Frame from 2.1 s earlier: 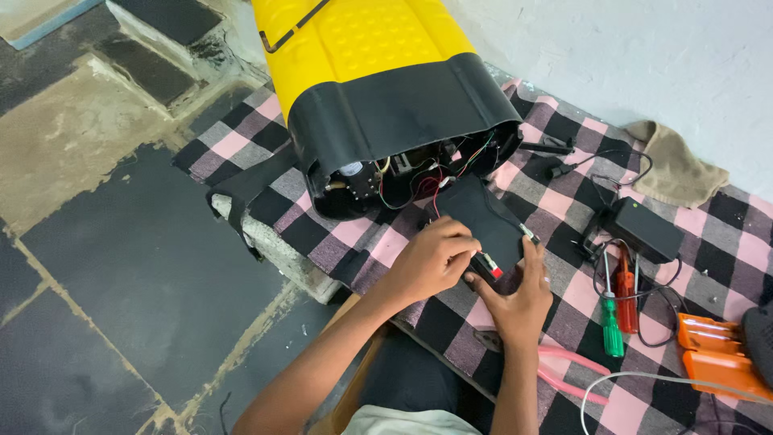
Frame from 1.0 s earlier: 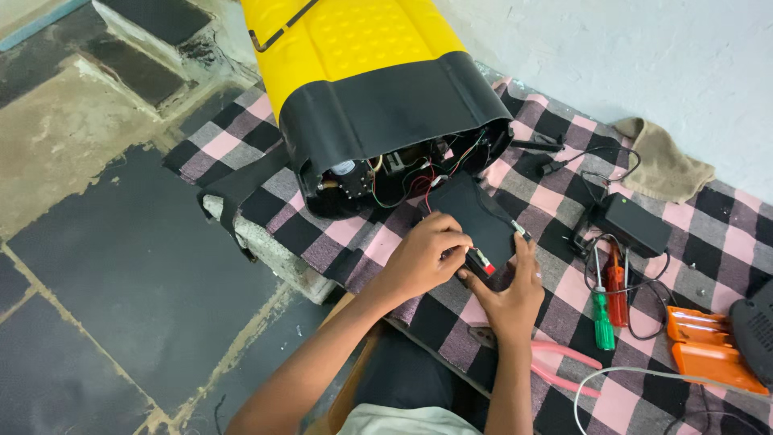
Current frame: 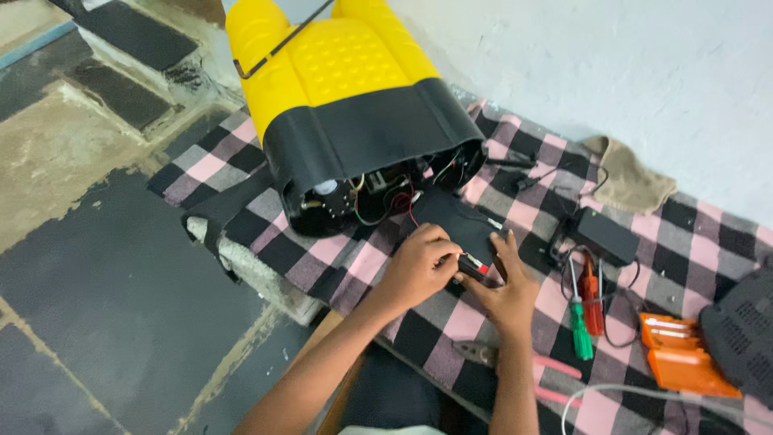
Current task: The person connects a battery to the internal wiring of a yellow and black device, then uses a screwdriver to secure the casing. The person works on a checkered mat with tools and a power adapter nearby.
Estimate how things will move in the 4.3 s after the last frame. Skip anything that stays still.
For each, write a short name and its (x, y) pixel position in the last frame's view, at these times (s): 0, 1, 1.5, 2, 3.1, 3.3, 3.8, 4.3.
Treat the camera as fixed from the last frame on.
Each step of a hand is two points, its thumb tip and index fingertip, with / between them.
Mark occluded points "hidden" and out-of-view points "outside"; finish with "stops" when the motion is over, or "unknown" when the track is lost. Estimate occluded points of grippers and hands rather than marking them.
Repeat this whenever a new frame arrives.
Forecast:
red wire with terminal connector: (411, 213) (421, 212) (423, 213) (422, 213) (420, 211) (421, 211) (422, 211) (439, 229)
left hand: (456, 257)/(456, 251) (472, 251)/(469, 250) (477, 252)/(475, 249) (481, 248)/(478, 249) (476, 245)/(479, 244) (480, 249)/(479, 248) (478, 249)/(481, 245) (388, 238)/(381, 220)
right hand: (456, 276)/(495, 236) (477, 270)/(504, 236) (487, 264)/(495, 249) (487, 259)/(489, 253) (488, 258)/(490, 250) (489, 256)/(490, 249) (488, 259)/(491, 251) (505, 251)/(501, 242)

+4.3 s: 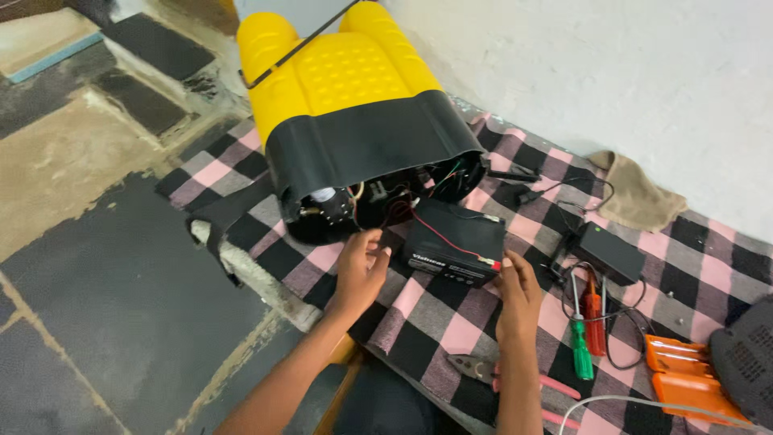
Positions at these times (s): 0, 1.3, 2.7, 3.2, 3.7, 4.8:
black rectangular battery: (455, 243) (453, 243) (432, 203) (425, 189) (417, 180) (413, 193)
left hand: (387, 246)/(380, 228) (424, 271)/(420, 206) (402, 161)/(400, 159) (389, 169)/(389, 164) (378, 165)/(380, 167) (376, 165)/(383, 161)
right hand: (506, 264)/(503, 254) (462, 295)/(504, 240) (395, 216)/(458, 189) (390, 212)/(451, 176) (383, 186)/(440, 165) (382, 221)/(446, 182)

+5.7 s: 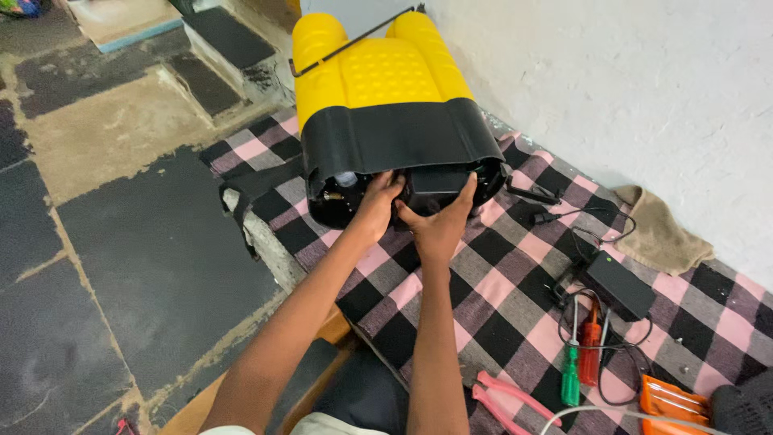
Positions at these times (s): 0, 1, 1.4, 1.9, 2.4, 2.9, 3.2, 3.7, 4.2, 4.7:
black rectangular battery: (436, 191) (426, 191) (423, 185) (420, 184) (418, 188) (420, 183) (417, 185) (423, 189) (438, 187) (439, 188)
left hand: (401, 182)/(402, 161) (392, 233)/(394, 227) (393, 233)/(397, 206) (395, 237)/(396, 201) (396, 240)/(388, 206) (404, 230)/(403, 216) (406, 206)/(401, 215) (434, 169)/(421, 129) (429, 171)/(433, 139) (430, 171)/(431, 142)
right hand: (392, 202)/(475, 173) (386, 219)/(467, 198) (390, 209)/(464, 191) (386, 199)/(465, 176) (396, 206)/(460, 177) (396, 205)/(459, 176) (405, 194)/(455, 173) (411, 191)/(454, 173) (415, 193)/(458, 176) (415, 193)/(461, 174)

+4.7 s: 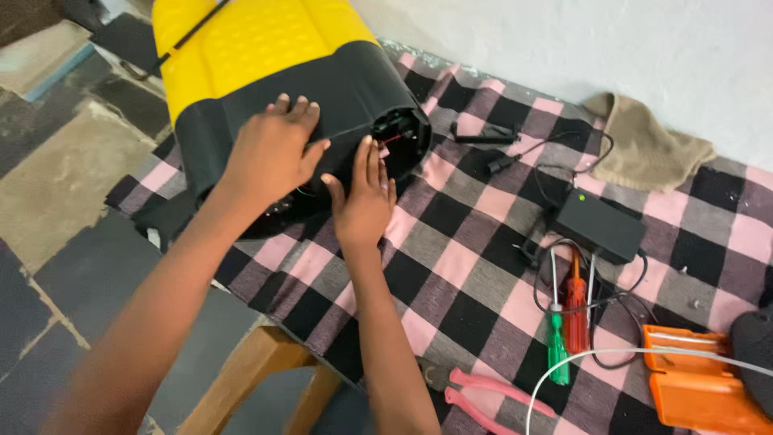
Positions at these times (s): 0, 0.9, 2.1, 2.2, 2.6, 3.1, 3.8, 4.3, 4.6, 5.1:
black plastic retaining bracket: (536, 237) (527, 217) (362, 188) (358, 189) (344, 188) (334, 192) (357, 190) (360, 169) (352, 161) (350, 156)
left hand: (326, 144)/(315, 106) (319, 146)/(305, 106) (325, 147)/(308, 129) (324, 146)/(308, 129) (323, 145)/(305, 127) (322, 146)/(306, 126) (319, 145)/(301, 125) (320, 144)/(301, 124) (326, 150)/(311, 130) (327, 147)/(312, 125)
right hand: (324, 174)/(372, 134) (521, 232)/(536, 217) (361, 194)/(369, 181) (356, 191)/(364, 180) (332, 200)/(339, 199) (331, 208)/(326, 201) (336, 196)/(341, 189) (369, 167)/(367, 158) (363, 158)/(362, 157) (363, 157)/(363, 154)

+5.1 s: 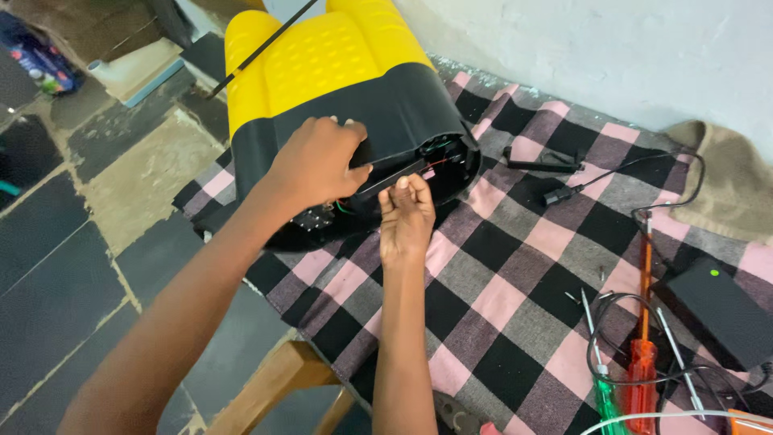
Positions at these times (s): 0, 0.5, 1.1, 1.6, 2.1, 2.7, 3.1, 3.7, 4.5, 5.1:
black plastic retaining bracket: (390, 180) (388, 183) (379, 188) (380, 189) (386, 183) (389, 174) (382, 176) (383, 170) (383, 171) (372, 171)
left hand: (365, 172)/(351, 149) (361, 171)/(346, 152) (357, 172)/(345, 152) (357, 173)/(352, 151) (360, 172)/(347, 151) (361, 175)/(348, 151) (360, 202)/(353, 136) (361, 194)/(355, 142) (376, 190)/(358, 142) (379, 189)/(355, 142)
right hand: (403, 181)/(404, 177) (396, 188)/(399, 184) (367, 193)/(379, 177) (366, 192)/(380, 180) (366, 186)/(381, 176) (381, 183)/(390, 184) (380, 184)/(390, 186) (378, 184)/(414, 159) (391, 177)/(418, 153) (409, 162)/(405, 151)

